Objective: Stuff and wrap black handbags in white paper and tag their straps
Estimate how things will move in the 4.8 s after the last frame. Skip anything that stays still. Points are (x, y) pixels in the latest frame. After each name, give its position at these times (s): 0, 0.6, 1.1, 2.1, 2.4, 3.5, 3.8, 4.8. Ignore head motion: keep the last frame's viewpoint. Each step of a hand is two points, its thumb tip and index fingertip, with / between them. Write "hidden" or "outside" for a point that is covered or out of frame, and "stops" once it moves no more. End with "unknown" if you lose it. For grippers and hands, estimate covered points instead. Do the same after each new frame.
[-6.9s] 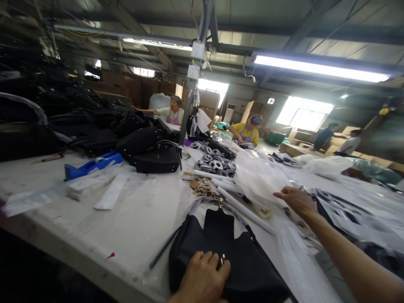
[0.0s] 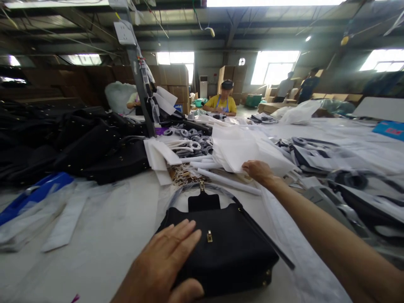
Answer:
black handbag with gold clasp: (213, 242) (207, 245) (210, 248) (203, 248) (205, 245) (206, 250) stops
white wrapping paper sheet: (246, 151) (244, 150) (214, 214) (212, 218) (213, 211) (190, 242) (195, 262) (199, 254)
left hand: (191, 282)/(199, 233) (201, 270)/(221, 252) (202, 268)/(220, 248) (219, 295)/(229, 267) (221, 301)/(228, 266) (212, 302)/(216, 271) (209, 301)/(215, 277) outside/(211, 282)
right hand: (245, 170)/(242, 170) (245, 159)/(244, 157) (200, 244)/(192, 224) (232, 272)/(218, 244) (222, 243)/(214, 240) (214, 245)/(210, 232) (201, 285)/(192, 270) (203, 285)/(198, 249)

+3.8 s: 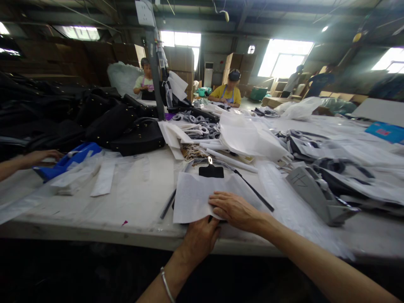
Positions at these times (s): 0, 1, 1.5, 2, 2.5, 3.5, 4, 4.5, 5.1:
left hand: (216, 226)/(221, 213) (215, 226)/(219, 214) (212, 204)/(218, 198) (214, 207)/(216, 210) (214, 206)/(217, 202) (216, 207)/(216, 207) (218, 204)/(218, 201) (206, 189)/(209, 185) (214, 190)/(209, 185)
right hand: (214, 213)/(206, 207) (214, 214)/(209, 198) (215, 237)/(210, 199) (221, 200)/(217, 199) (218, 199)/(218, 201) (221, 201)/(221, 203) (220, 196)/(219, 196) (214, 185)/(212, 186) (214, 181)/(218, 185)

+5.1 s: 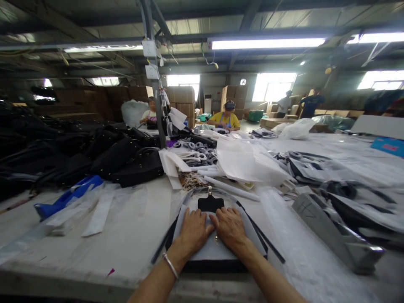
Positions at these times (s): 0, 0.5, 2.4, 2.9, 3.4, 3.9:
right hand: (212, 215)/(217, 219) (215, 211)/(219, 215) (219, 245)/(215, 236) (219, 244)/(215, 236) (217, 244)/(215, 236) (216, 246)/(215, 244)

